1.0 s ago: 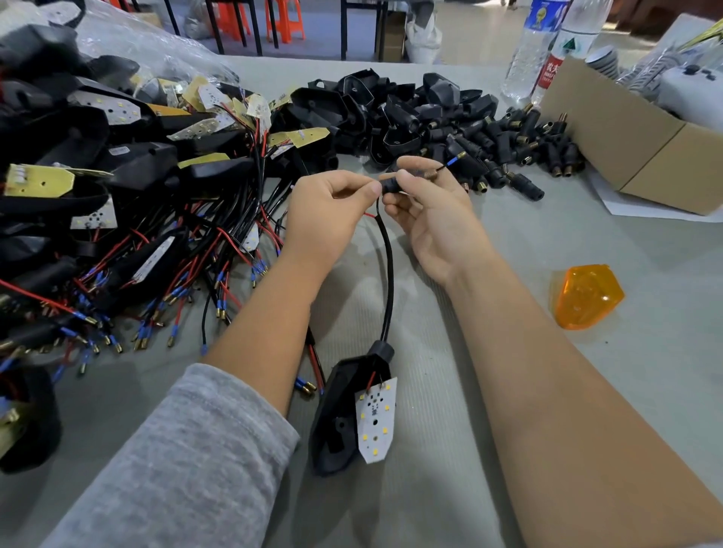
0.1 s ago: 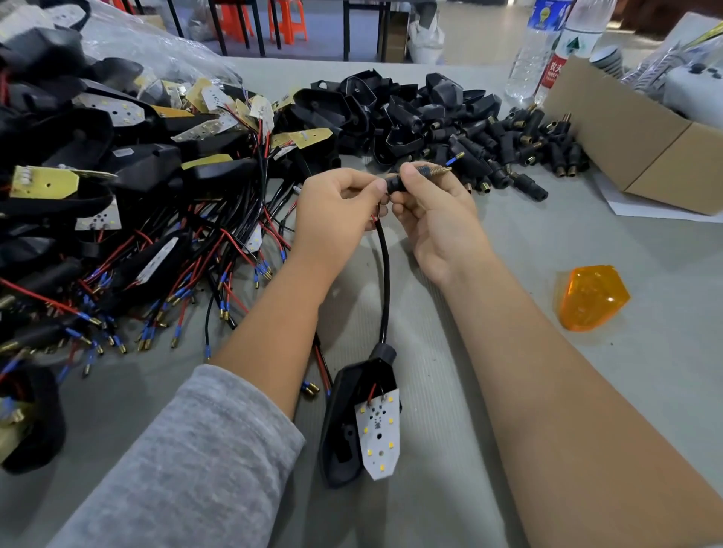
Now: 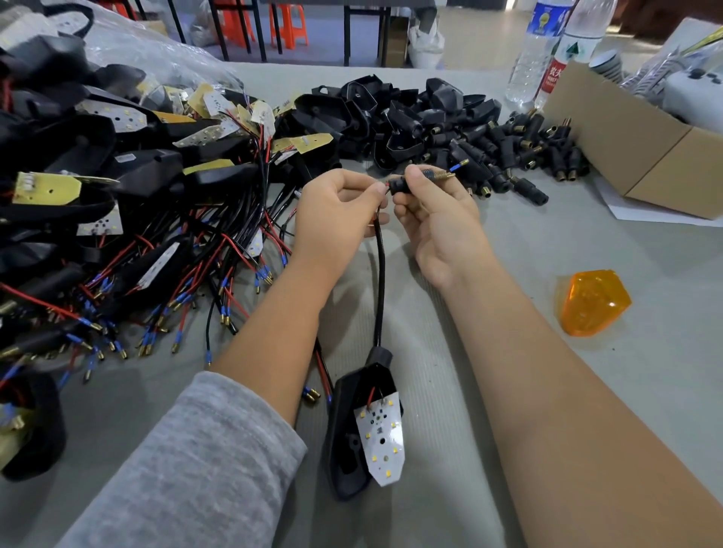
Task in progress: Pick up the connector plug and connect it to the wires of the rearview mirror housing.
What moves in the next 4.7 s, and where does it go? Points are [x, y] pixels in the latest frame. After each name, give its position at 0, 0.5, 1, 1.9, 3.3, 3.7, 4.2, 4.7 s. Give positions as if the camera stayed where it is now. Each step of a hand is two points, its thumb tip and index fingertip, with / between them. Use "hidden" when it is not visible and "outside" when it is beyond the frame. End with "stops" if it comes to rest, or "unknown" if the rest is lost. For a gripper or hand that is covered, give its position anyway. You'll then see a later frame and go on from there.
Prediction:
black mirror housing with white LED board and wires: [364, 429] [362, 421] [366, 411] [373, 392] [365, 317] [367, 302] [376, 288] [370, 276]
black cylindrical connector plug: [410, 182] [422, 180] [422, 185] [422, 192] [429, 184] [424, 187] [424, 184] [419, 190]
left hand: [376, 186]/[380, 188] [399, 206]/[403, 209] [398, 204]/[404, 209] [408, 217]/[376, 203] [403, 216]/[410, 245] [400, 209]/[408, 240] [397, 208]/[406, 235] [397, 206]/[410, 229]
right hand: [406, 173]/[410, 172] [417, 167]/[420, 171] [410, 171]/[413, 175] [405, 182]/[411, 187] [414, 169]/[423, 188] [409, 173]/[411, 181] [410, 169]/[410, 180] [405, 175]/[407, 185]

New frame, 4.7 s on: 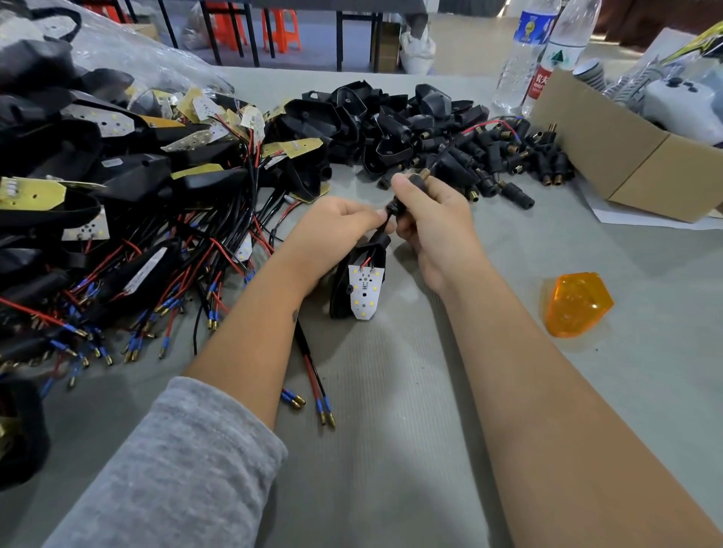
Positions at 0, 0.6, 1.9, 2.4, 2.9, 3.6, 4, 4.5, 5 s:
black mirror housing with white LED board and wires: [359, 280] [355, 260] [365, 207] [367, 206] [364, 206] [312, 165] [179, 143] outside outside
black cylindrical connector plug: [407, 195] [411, 193] [427, 189] [434, 190] [432, 192] [384, 181] [283, 181] outside hidden
left hand: [385, 211]/[398, 234] [383, 206]/[393, 214] [382, 225]/[357, 167] [383, 211]/[367, 200] [371, 211]/[367, 201] [318, 150]/[329, 161] [186, 125]/[211, 142] outside outside
right hand: [393, 180]/[395, 191] [399, 177]/[403, 188] [413, 173]/[418, 179] [421, 174]/[427, 179] [419, 176]/[423, 183] [373, 161]/[374, 177] [335, 198]/[349, 188] outside outside

